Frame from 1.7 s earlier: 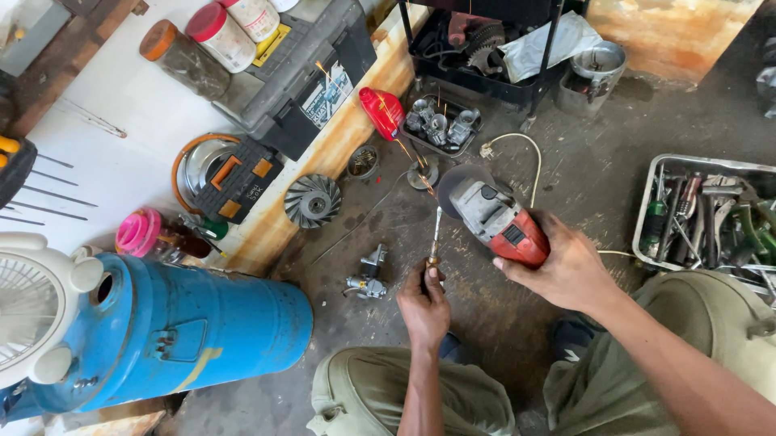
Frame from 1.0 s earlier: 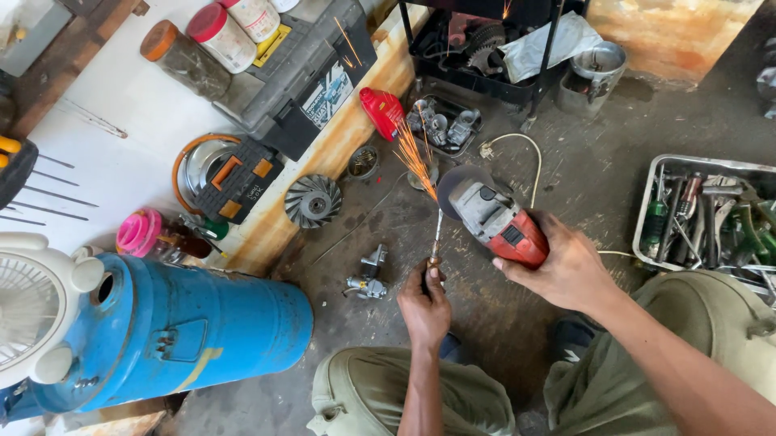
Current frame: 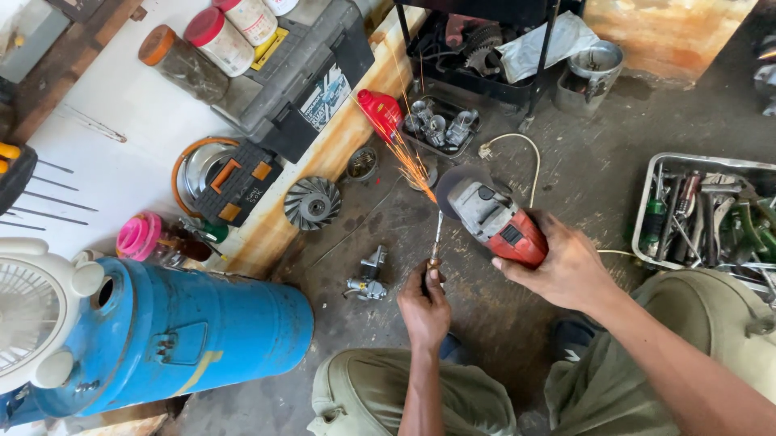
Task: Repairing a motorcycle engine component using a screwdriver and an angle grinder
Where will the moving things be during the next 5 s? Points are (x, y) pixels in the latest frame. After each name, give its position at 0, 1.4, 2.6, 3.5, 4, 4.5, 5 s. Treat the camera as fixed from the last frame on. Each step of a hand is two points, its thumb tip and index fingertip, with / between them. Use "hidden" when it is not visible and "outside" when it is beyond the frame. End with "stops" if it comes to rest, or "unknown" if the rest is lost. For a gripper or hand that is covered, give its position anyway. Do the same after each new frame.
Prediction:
red and grey angle grinder: (500, 224) (500, 225) (508, 216) (500, 221) (499, 223) (499, 223) (513, 210)

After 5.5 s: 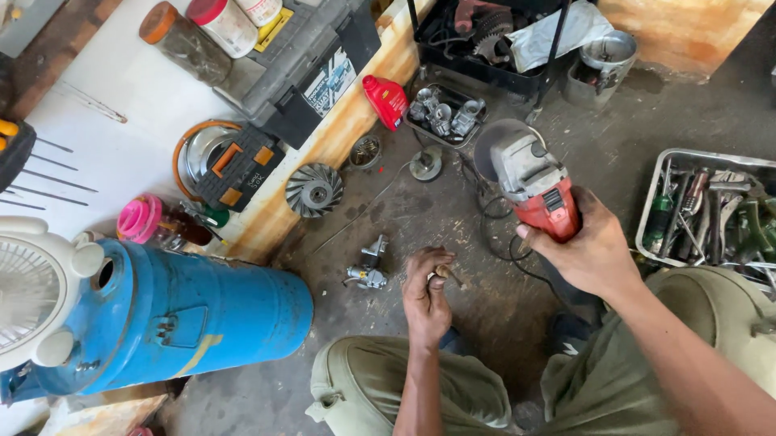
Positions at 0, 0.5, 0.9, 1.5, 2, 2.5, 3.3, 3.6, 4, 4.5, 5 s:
red and grey angle grinder: (540, 191) (536, 194) (532, 197) (514, 216) (512, 217) (501, 236) (503, 238) (508, 227) (500, 229) (493, 233) (490, 233)
flathead screwdriver with amber handle: (445, 271) (444, 275) (443, 276) (448, 279) (473, 273) (468, 286) (476, 285) (439, 257) (431, 247) (423, 248) (424, 246)
left hand: (443, 276)/(453, 259) (440, 278)/(452, 261) (438, 274)/(446, 260) (450, 282)/(438, 271) (479, 277)/(461, 275) (475, 277)/(467, 287) (479, 272)/(471, 282) (446, 269)/(449, 262) (427, 262)/(433, 256) (421, 261)/(422, 261) (421, 260)/(423, 259)
right hand: (515, 234)/(546, 203) (514, 237)/(545, 209) (512, 240)/(543, 211) (502, 267)/(518, 226) (487, 254)/(525, 227) (479, 263)/(527, 225) (487, 264)/(535, 221) (490, 263)/(526, 218) (489, 278)/(508, 243) (490, 281)/(503, 236) (491, 281)/(505, 229)

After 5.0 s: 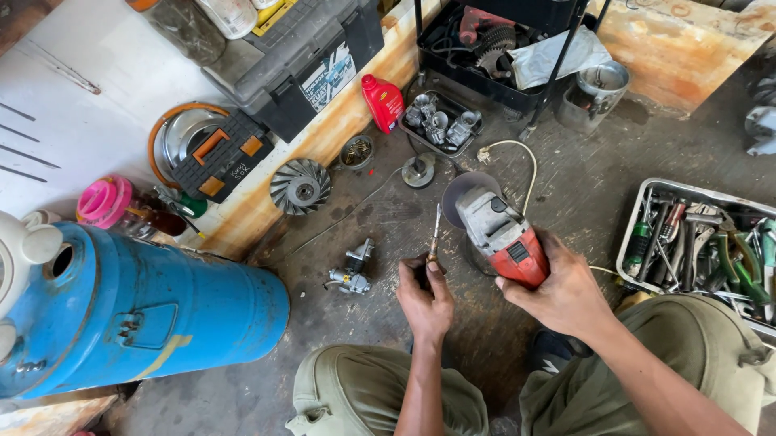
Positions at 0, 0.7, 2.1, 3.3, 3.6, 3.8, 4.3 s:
red and grey angle grinder: (503, 241) (503, 241) (502, 241) (531, 235) (524, 244) (518, 246) (512, 246)
flathead screwdriver with amber handle: (433, 249) (434, 249) (435, 249) (411, 249) stops
left hand: (429, 264)/(431, 262) (430, 263)/(432, 261) (432, 263)/(434, 262) (409, 265)/(391, 256) (410, 267)/(394, 261) stops
right hand: (501, 290)/(518, 238) (502, 289)/(519, 238) (499, 289)/(516, 238) (536, 276)/(553, 229) (524, 290)/(544, 238) (522, 292)/(539, 239) (521, 289)/(537, 238)

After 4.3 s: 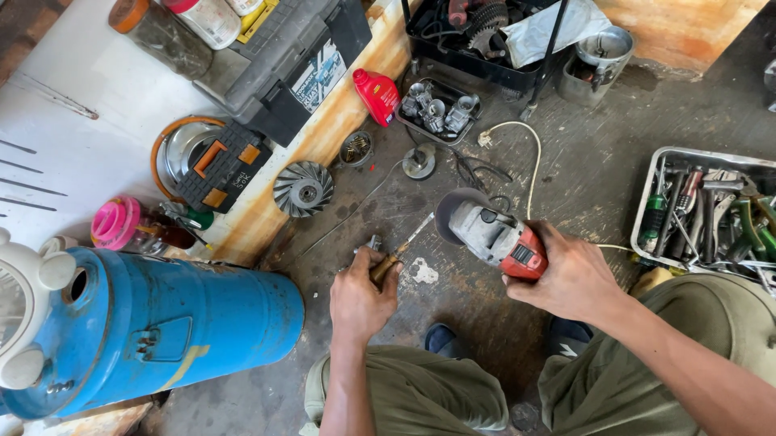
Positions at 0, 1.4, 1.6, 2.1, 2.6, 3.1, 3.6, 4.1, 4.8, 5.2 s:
red and grey angle grinder: (501, 241) (502, 237) (522, 221) (537, 212) (537, 213) (537, 213) (535, 213) (521, 227) (506, 237) (505, 238)
flathead screwdriver with amber handle: (399, 253) (398, 255) (396, 252) (405, 271) (408, 274) (408, 275) (406, 272) (410, 249) stops
left hand: (397, 271)/(383, 266) (398, 270)/(383, 265) (401, 271)/(382, 262) (415, 277)/(406, 262) (417, 282)/(410, 268) (411, 284)/(414, 265) (418, 275)/(406, 264) (412, 266)/(394, 263) stops
right hand: (513, 285)/(526, 230) (513, 279)/(526, 226) (518, 266)/(543, 216) (531, 256)/(557, 214) (530, 258)/(556, 217) (530, 258)/(556, 215) (530, 259)/(559, 212) (523, 266)/(546, 219) (512, 276)/(528, 220) (511, 281)/(527, 224)

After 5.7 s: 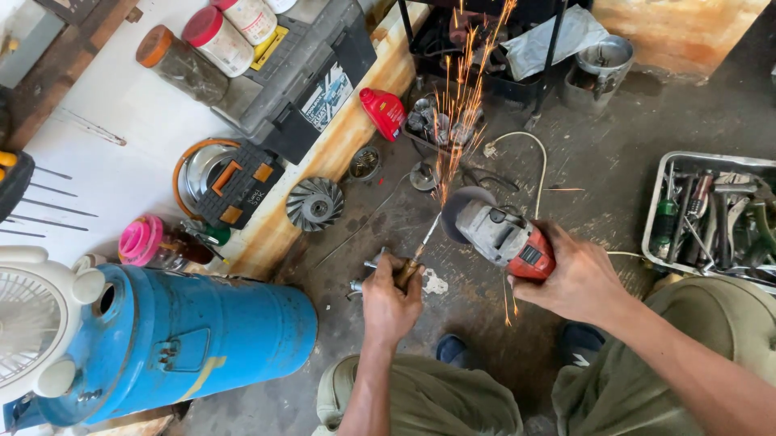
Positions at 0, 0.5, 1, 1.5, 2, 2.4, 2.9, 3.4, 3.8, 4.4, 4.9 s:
red and grey angle grinder: (509, 243) (508, 245) (526, 225) (530, 226) (528, 230) (525, 229) (524, 238) (518, 239) stops
flathead screwdriver with amber handle: (417, 257) (418, 257) (416, 256) (415, 282) (416, 288) (414, 286) (418, 252) (424, 251) stops
left hand: (421, 271)/(405, 269) (423, 272)/(405, 269) (423, 272)/(404, 269) (417, 277)/(403, 275) (418, 277)/(404, 278) (419, 277)/(404, 275) (415, 268)/(418, 268) (419, 267)/(421, 268) stops
right hand: (516, 286)/(529, 230) (516, 289)/(529, 232) (520, 274)/(543, 225) (529, 272)/(547, 224) (530, 272)/(548, 227) (528, 274)/(547, 224) (524, 278)/(541, 228) (524, 280)/(543, 223) (516, 282)/(534, 226) stops

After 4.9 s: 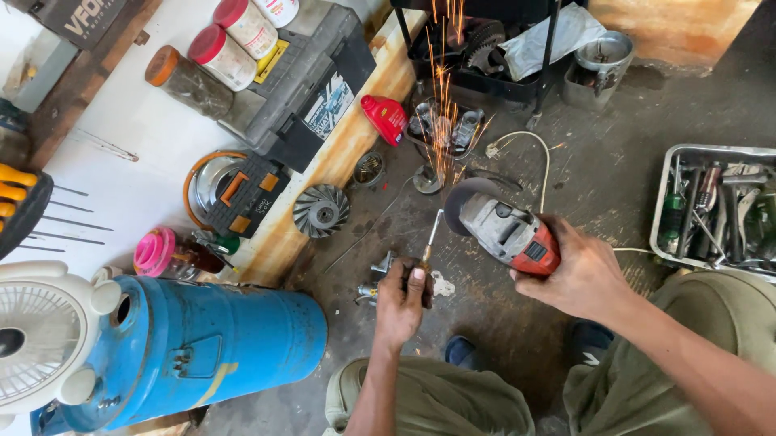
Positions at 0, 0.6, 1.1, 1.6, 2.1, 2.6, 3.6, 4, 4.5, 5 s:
red and grey angle grinder: (515, 239) (527, 227) (521, 234) (525, 232) (573, 201) (562, 207) (542, 222) (531, 211) (495, 255) (485, 260)
flathead screwdriver with amber handle: (427, 253) (481, 274) (482, 277) (485, 272) (470, 264) (467, 266) (458, 323) (411, 267) (398, 267) (423, 258)
left hand: (418, 267)/(426, 271) (533, 292)/(505, 276) (537, 291)/(510, 279) (528, 289)/(507, 278) (479, 275)/(488, 276) (475, 277)/(483, 284) (466, 296)/(467, 306) (427, 266)/(435, 274) (410, 270)/(410, 261) (437, 265)/(427, 258)
right hand: (518, 282)/(534, 224) (520, 228)/(520, 225) (546, 212)/(524, 230) (520, 238)/(519, 226) (577, 201)/(568, 203) (564, 209)/(555, 206) (525, 221)/(537, 219) (514, 226)/(525, 210) (496, 263)/(489, 241) (498, 281)/(487, 249)

